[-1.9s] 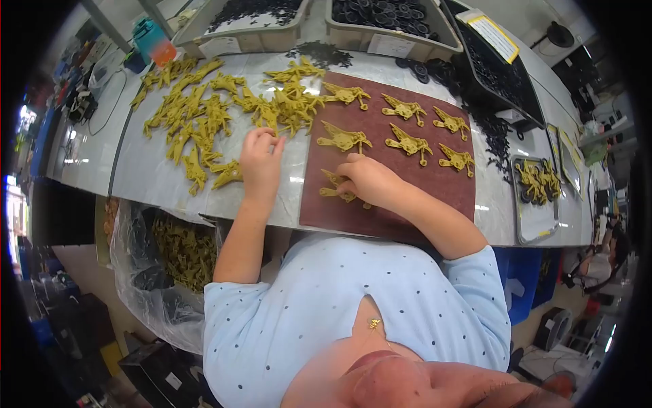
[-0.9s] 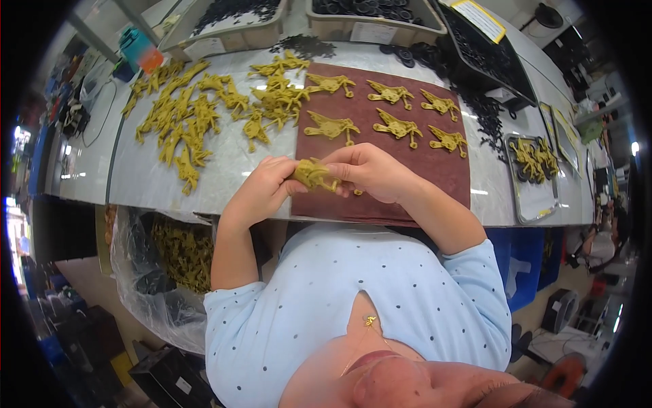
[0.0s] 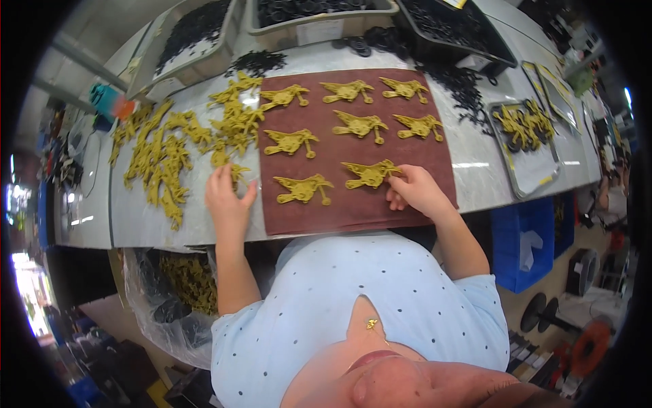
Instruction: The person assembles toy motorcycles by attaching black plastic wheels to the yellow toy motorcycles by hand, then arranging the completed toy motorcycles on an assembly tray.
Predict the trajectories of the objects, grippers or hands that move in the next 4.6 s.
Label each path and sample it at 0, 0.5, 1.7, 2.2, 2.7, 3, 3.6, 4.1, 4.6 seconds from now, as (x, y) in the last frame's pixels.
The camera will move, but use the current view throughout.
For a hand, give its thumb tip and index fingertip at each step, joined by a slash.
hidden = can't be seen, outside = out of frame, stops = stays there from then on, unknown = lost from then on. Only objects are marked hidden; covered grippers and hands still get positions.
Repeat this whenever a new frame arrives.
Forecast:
yellow toy motorcycle body: (199, 134) (197, 134) (435, 132) (423, 166) (414, 179) stops
yellow toy motorcycle body: (229, 168) (240, 186) stops
black plastic handlebar: hidden hidden hidden hidden hidden (461, 109) (450, 79) (414, 75) (410, 84)
left hand: (252, 184)/(229, 165) (204, 140)/(194, 129) (220, 172)/(214, 170) (341, 178)/(336, 154) (362, 202)/(376, 173) (395, 178)/(406, 147) (399, 107)/(409, 93) (400, 113)/(409, 99) (401, 114)/(407, 101)
right hand: (389, 180)/(387, 180) (379, 186)/(404, 147) (447, 151)/(439, 149) (443, 170)/(437, 160) (438, 173)/(445, 161) (465, 123)/(460, 110) (449, 86)/(441, 78) (417, 83)/(414, 78) (417, 88)/(412, 85)

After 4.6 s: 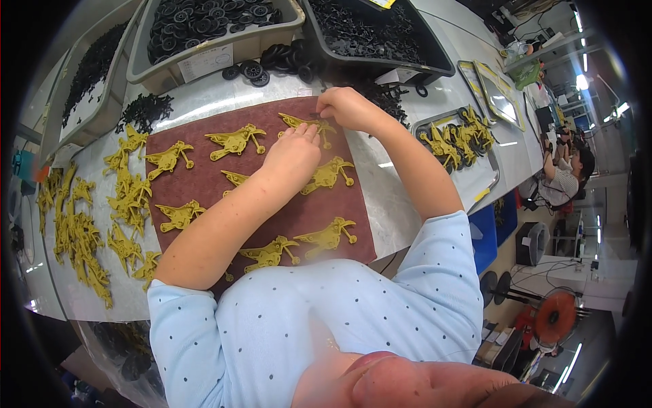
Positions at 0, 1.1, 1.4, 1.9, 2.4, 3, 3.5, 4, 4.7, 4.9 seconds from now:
left hand: (306, 152)/(314, 133) (309, 150)/(314, 130) (308, 149)/(314, 132) (317, 148)/(318, 139) (322, 148)/(315, 139) (314, 149)/(315, 132) (312, 152)/(314, 135) (316, 150)/(314, 142) (313, 153)/(314, 149) (311, 144)/(314, 122)
right hand: (328, 114)/(321, 111) (372, 120)/(367, 117) (323, 110)/(321, 106) (319, 118)/(321, 112) (325, 113)/(324, 110) (324, 116)/(327, 113) (327, 118)/(324, 114) (325, 112)/(322, 110) (374, 132)/(373, 127) (363, 122)/(360, 113)

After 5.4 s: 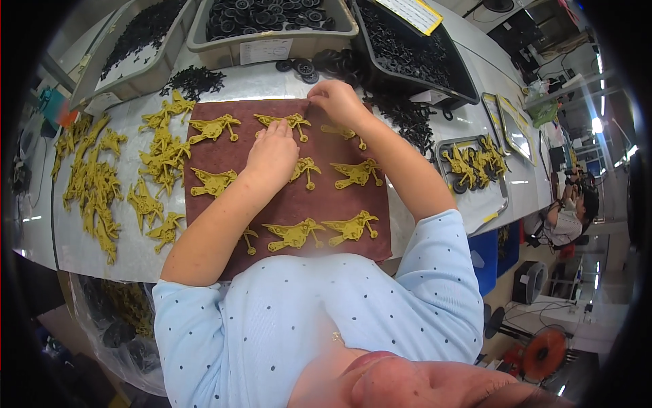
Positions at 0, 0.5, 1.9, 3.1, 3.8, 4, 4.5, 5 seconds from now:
black plastic handlebar: (307, 105) (301, 108) (291, 113) stops
black plastic handlebar: hidden hidden hidden hidden (230, 99) (227, 109) stops
left hand: (293, 150)/(285, 126) (289, 147)/(287, 128) (289, 147)/(285, 126) (238, 157)/(225, 131) (236, 157)/(230, 137) stops
right hand: (312, 100)/(312, 95) (310, 114)/(311, 106) (297, 113)/(295, 107) (411, 114)/(416, 113) (239, 99)/(241, 99) (233, 108)/(238, 107) (232, 114)/(240, 108) (375, 110)/(371, 107)

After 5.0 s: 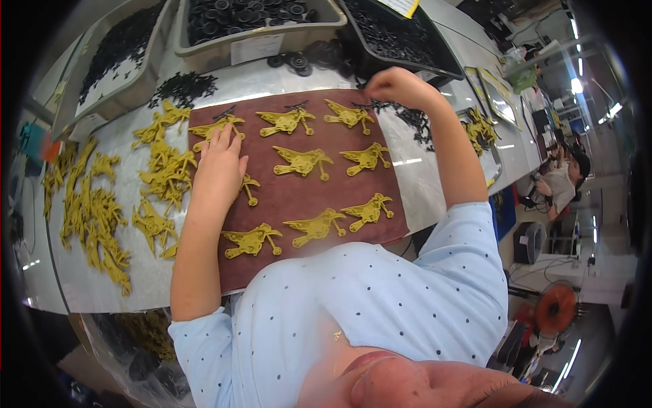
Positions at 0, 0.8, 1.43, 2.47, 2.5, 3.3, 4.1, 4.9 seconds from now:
black plastic handlebar: hidden (410, 135) (406, 130) (383, 148) stops
black plastic handlebar: hidden hidden hidden hidden hidden (393, 125) (316, 149) (313, 150)
left hand: (242, 157)/(236, 137) (362, 190)/(365, 159) (356, 181)/(363, 163) (360, 185)/(366, 165) (360, 184)/(366, 166) (362, 189)/(368, 163) (318, 200)/(302, 164) (317, 198)/(302, 166)
right hand: (374, 96)/(369, 93) (407, 140)/(411, 132) (400, 137)/(401, 126) (372, 144)/(372, 142) (372, 145)/(372, 142) (387, 131)/(393, 127) (316, 146)/(315, 143) (308, 156)/(316, 148)

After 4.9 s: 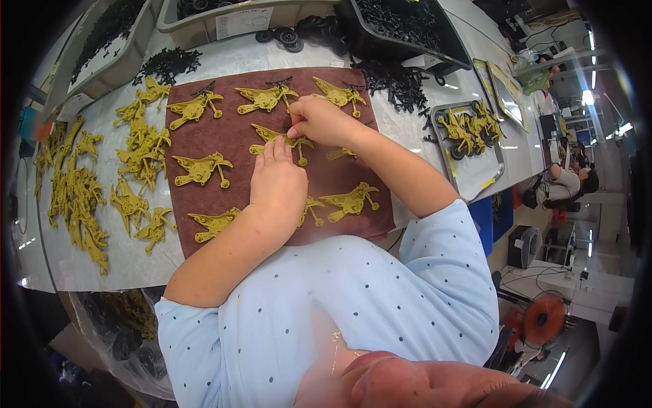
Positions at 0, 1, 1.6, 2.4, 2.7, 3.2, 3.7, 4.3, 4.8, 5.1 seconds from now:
black plastic handlebar: hidden (427, 134) (306, 113) (209, 152) (209, 151) (211, 142) stops
left hand: (298, 182)/(283, 147) (299, 173)/(282, 144) (237, 194)/(214, 165) (239, 193)/(218, 165) unknown
right hand: (291, 137)/(301, 128) (434, 132)/(428, 125) (317, 108)/(317, 107) (225, 150)/(229, 143) (224, 149)/(233, 143) (275, 93)/(273, 88) (297, 131)/(303, 122) (296, 132)/(304, 125) (409, 96)/(408, 91) (399, 109)/(400, 101)

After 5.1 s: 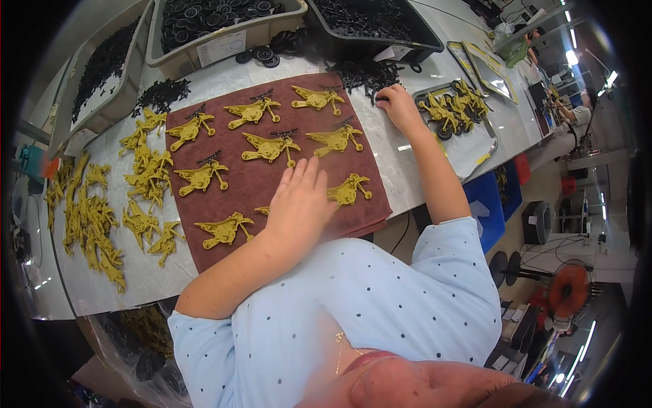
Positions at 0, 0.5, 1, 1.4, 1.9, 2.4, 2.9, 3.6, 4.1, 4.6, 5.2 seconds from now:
black plastic handlebar: (380, 99) (372, 142) (374, 159) (360, 176) (353, 176) (351, 179) (350, 177) (356, 173) hidden hidden hidden
black plastic handlebar: hidden hidden hidden hidden hidden hidden hidden (390, 98) (319, 161) (295, 190) (292, 193)
left hand: (332, 203)/(321, 172) (339, 206)/(341, 181) (346, 210)/(353, 189) (349, 223)/(352, 202) (351, 222)/(352, 203) (350, 223)/(351, 202) (350, 222)/(351, 200) (312, 239)/(314, 210) (295, 243)/(296, 212) (297, 242)/(296, 211) (293, 238)/(295, 210)
right hand: (381, 102)/(380, 94) (374, 140)/(369, 136) (376, 164)/(375, 157) (363, 171)/(360, 169) (361, 172)/(359, 170) (352, 180)/(356, 174) (348, 177)/(357, 171) (384, 104)/(386, 96) (325, 156)/(314, 152) (305, 188)/(300, 180) (310, 188)/(301, 184)

